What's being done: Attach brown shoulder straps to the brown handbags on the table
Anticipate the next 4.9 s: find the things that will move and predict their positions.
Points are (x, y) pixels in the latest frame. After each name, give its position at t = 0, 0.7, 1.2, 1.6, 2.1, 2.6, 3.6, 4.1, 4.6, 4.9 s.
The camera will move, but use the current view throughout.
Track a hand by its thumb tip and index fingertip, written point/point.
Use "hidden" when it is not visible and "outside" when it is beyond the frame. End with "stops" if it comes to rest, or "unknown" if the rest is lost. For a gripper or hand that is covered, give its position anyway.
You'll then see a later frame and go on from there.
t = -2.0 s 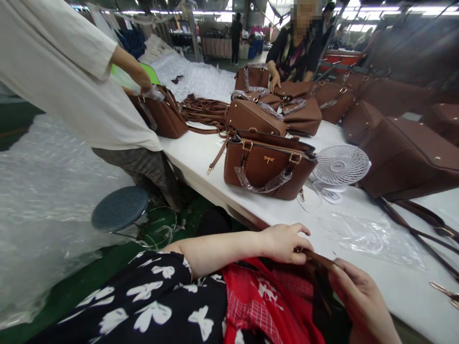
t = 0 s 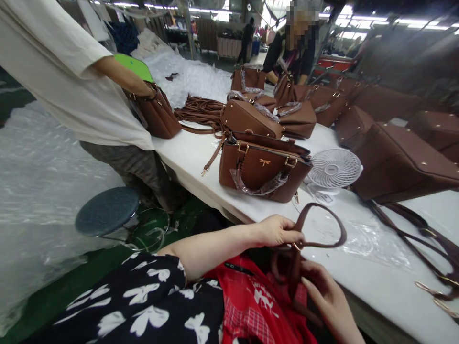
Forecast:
brown shoulder strap with gold clasps: (296, 254) (288, 247) (284, 268) (297, 254) (299, 257) (294, 260) (306, 257) (305, 256) (314, 259) (321, 275)
left hand: (306, 238)/(304, 243) (290, 237)/(289, 242) (289, 257)/(288, 258) (289, 252)/(292, 228) (277, 237)/(276, 235) (283, 238)/(281, 245) (276, 209)/(277, 233) (263, 219)/(259, 223) (260, 228)/(259, 228) (266, 262)/(285, 263)
right hand: (306, 281)/(303, 271) (305, 281)/(298, 267) (311, 300)/(308, 278) (302, 254)/(305, 249) (306, 263)/(308, 269) unknown

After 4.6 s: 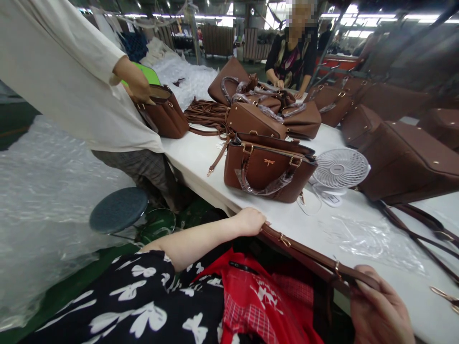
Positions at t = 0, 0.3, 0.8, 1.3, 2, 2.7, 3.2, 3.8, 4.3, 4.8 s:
brown shoulder strap with gold clasps: (319, 259) (326, 275) (330, 274) (301, 257) (269, 239) (279, 239) (308, 149) (317, 163) (269, 147) (274, 144)
left hand: (264, 228)/(263, 228) (271, 261)/(290, 262) (286, 249)/(277, 261) (271, 194)/(268, 205) (246, 168)/(248, 185) (241, 170)/(246, 181) (227, 100)/(234, 117) (235, 135)/(237, 141) (230, 135)/(233, 135) (224, 135)/(228, 137)
right hand: (363, 283)/(363, 274) (388, 291)/(382, 278) (385, 290)/(382, 280) (363, 265)/(344, 277) (290, 259)/(282, 268) unknown

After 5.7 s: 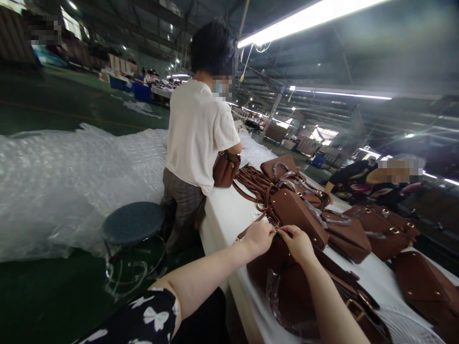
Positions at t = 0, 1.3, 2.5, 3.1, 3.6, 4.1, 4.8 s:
brown shoulder strap with gold clasps: (331, 275) hidden hidden hidden hidden outside outside
brown handbag with gold dragonfly emblem: (305, 296) (303, 301) (316, 342) outside (317, 332) stops
left hand: (274, 233)/(274, 237) (303, 275)/(302, 259) (341, 310)/(336, 302) (315, 279)/(317, 274) outside outside outside
right hand: (280, 230)/(278, 233) (343, 321)/(349, 323) outside/(375, 343) outside outside outside outside

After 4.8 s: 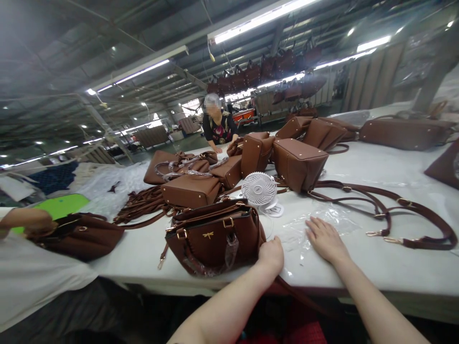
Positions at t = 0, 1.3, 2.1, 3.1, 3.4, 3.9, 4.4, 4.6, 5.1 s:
brown shoulder strap with gold clasps: (293, 293) (185, 235) (192, 232) (195, 228) (193, 228) (195, 228) (164, 232) (163, 233) (179, 236)
left hand: (273, 247)/(276, 245) (178, 268)/(186, 265) (167, 238)/(174, 233) (164, 224)/(170, 224) (158, 226)/(166, 227) (165, 235)/(172, 228) (162, 238)/(170, 235) (162, 239)/(166, 239) (142, 237)/(151, 237)

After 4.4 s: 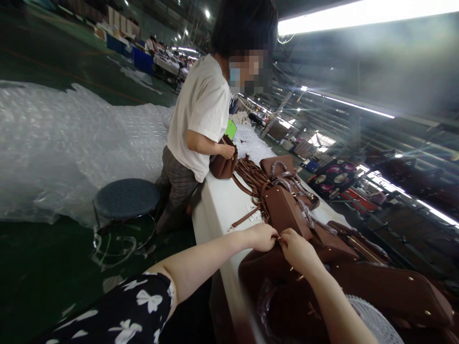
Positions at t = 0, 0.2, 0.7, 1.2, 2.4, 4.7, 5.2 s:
brown shoulder strap with gold clasps: (281, 241) (281, 240) (324, 296) (293, 250) (292, 254) (223, 289) outside
left hand: (277, 242)/(278, 244) (276, 243)/(274, 243) (285, 236)/(287, 243) (294, 247)/(290, 242) (290, 254)/(288, 255) (221, 196)/(213, 197) unknown
right hand: (282, 240)/(278, 246) (281, 240)/(279, 246) (297, 251)/(293, 253) (292, 252)/(289, 250) (288, 255)/(284, 257) unknown

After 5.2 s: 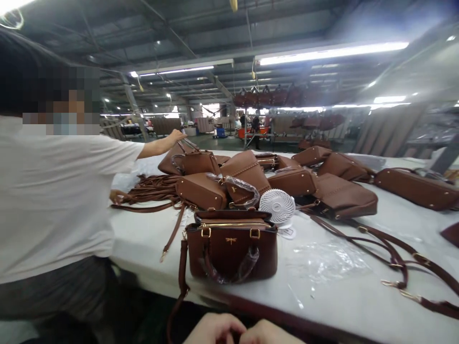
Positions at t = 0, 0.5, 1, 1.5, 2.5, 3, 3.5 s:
brown shoulder strap with gold clasps: (200, 328) (247, 328) (259, 333) (254, 320) (181, 259) stops

